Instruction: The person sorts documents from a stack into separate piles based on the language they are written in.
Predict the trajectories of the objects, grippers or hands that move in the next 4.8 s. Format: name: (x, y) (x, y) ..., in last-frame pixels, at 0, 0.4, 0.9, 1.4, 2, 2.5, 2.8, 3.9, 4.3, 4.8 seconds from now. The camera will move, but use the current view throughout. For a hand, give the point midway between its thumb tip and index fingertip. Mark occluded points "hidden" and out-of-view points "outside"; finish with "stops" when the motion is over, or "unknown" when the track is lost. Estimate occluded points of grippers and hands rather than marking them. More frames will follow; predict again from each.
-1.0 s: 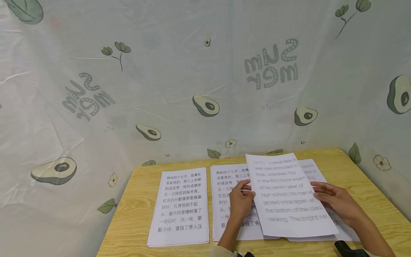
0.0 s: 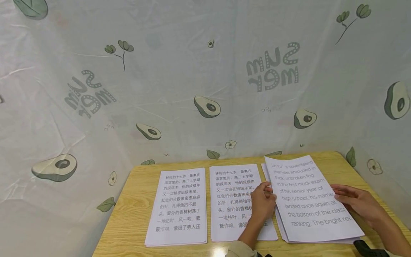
left hand: (278, 189) (278, 190) (274, 188) (246, 187) (221, 188) (216, 191) stops

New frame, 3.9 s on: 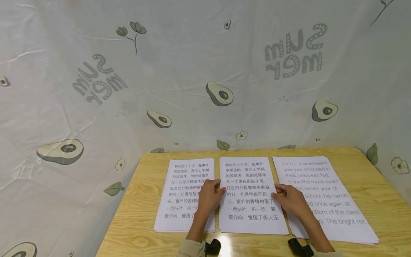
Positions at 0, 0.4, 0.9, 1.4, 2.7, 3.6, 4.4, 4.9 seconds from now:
white sheet with Chinese text: (250, 193) (248, 193) (249, 192) (250, 190) (234, 191) (202, 192) (190, 193) (188, 195)
left hand: (226, 184) (227, 183) (226, 182) (225, 181) (209, 181) (181, 183) (171, 183) (168, 184)
right hand: (278, 189) (275, 187) (275, 188) (278, 186) (263, 185) (231, 187) (219, 190) (219, 191)

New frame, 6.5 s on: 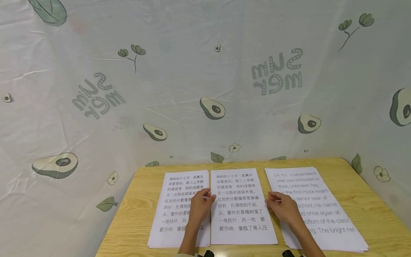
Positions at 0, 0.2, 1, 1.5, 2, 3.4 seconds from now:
white sheet with Chinese text: (241, 204) (241, 204) (242, 202) (241, 201) (236, 197) (187, 207)
left hand: (217, 192) (216, 194) (218, 195) (216, 192) (212, 190) (171, 195)
right hand: (271, 196) (270, 197) (267, 198) (268, 195) (266, 195) (221, 199)

